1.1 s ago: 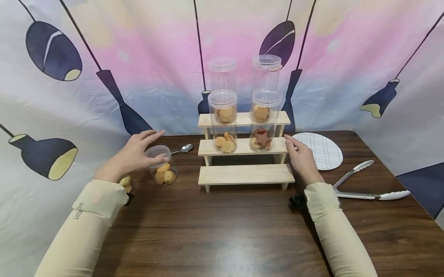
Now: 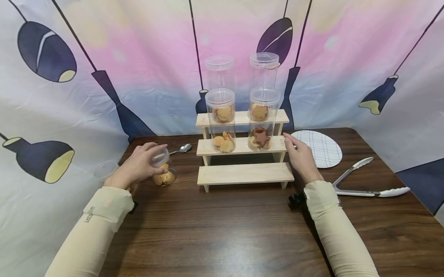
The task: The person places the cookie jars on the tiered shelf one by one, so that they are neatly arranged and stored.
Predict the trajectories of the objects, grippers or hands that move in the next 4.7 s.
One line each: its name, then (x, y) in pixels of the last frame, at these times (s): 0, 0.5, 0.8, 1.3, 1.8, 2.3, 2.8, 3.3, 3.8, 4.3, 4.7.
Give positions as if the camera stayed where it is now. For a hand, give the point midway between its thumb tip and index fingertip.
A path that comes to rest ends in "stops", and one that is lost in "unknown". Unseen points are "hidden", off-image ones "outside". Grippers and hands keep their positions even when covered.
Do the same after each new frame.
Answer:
short clear jar with round speckled cookies: (161, 166) (160, 166) (164, 163) (178, 160) (198, 164) (216, 165) (226, 165) stops
left hand: (161, 158) (160, 157) (163, 155) (178, 153) (198, 156) (217, 160) (229, 163) stops

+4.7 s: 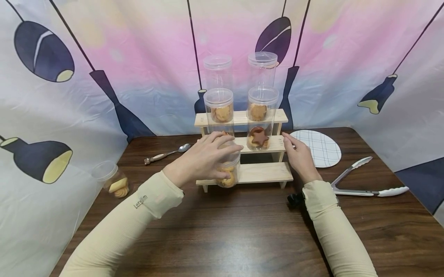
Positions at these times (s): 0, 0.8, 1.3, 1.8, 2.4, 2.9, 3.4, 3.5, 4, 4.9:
left hand: (230, 163) (200, 159) (141, 159) (121, 164) (112, 170) (111, 170) (111, 170) (111, 170) (110, 170) (114, 170)

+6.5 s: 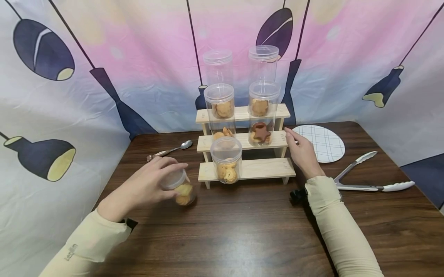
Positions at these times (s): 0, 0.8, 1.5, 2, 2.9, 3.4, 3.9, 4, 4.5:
short clear jar with yellow and golden biscuits: (178, 185) (218, 193) (248, 177) (262, 164) (266, 158) (267, 158) (266, 158) (266, 158) hidden
left hand: (177, 179) (219, 190) (251, 175) (266, 162) (272, 159) (270, 157) (269, 154) (270, 153) unknown

